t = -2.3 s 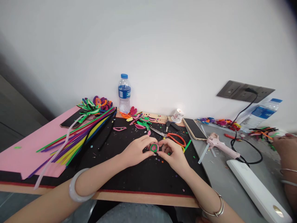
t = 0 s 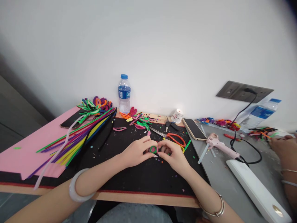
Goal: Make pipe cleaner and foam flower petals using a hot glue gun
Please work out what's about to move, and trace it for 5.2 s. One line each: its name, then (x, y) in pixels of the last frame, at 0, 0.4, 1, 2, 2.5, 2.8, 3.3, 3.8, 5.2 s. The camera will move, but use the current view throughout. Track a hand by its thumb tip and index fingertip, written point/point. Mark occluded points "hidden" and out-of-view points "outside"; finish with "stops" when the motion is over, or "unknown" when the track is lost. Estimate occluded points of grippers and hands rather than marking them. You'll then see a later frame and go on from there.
pink and green pipe cleaner coil: (153, 149) (153, 148) (154, 147) (153, 145) (153, 142) stops
pink hot glue gun: (217, 143) (217, 143) (217, 143) (215, 141) (215, 135) (215, 130) (182, 139) (176, 143) (176, 142)
left hand: (154, 155)/(156, 150) (155, 153)/(157, 148) (155, 152)/(157, 148) (155, 150)/(155, 144) (155, 148)/(154, 141) stops
right hand: (158, 153)/(157, 148) (159, 151)/(156, 147) (161, 148)/(157, 145) (214, 139)/(216, 136) unknown

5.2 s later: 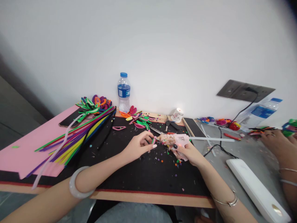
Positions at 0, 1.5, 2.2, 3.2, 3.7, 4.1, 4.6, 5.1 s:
pink hot glue gun: (176, 142) (177, 143) (176, 142) (212, 134) (215, 140) stops
left hand: (156, 146)/(154, 139) (156, 146)/(154, 139) (156, 147)/(154, 139) (156, 148)/(154, 140) (156, 148)/(154, 141) (156, 149)/(155, 141) (156, 150)/(156, 142) (156, 152)/(158, 146)
right hand: (173, 146)/(172, 146) (173, 146)/(174, 148) (173, 146)/(173, 149) (208, 136)/(212, 137) (214, 144)/(218, 143) (212, 141)/(219, 139) (170, 142)/(163, 140) (163, 145)/(160, 146)

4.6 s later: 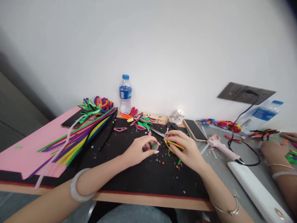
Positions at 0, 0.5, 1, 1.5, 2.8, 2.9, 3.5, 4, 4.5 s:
right hand: (172, 144)/(165, 141) (164, 146)/(162, 148) (165, 147)/(163, 148) (165, 147)/(163, 148) (165, 147)/(163, 148) (165, 147)/(163, 149) (164, 148)/(163, 149) stops

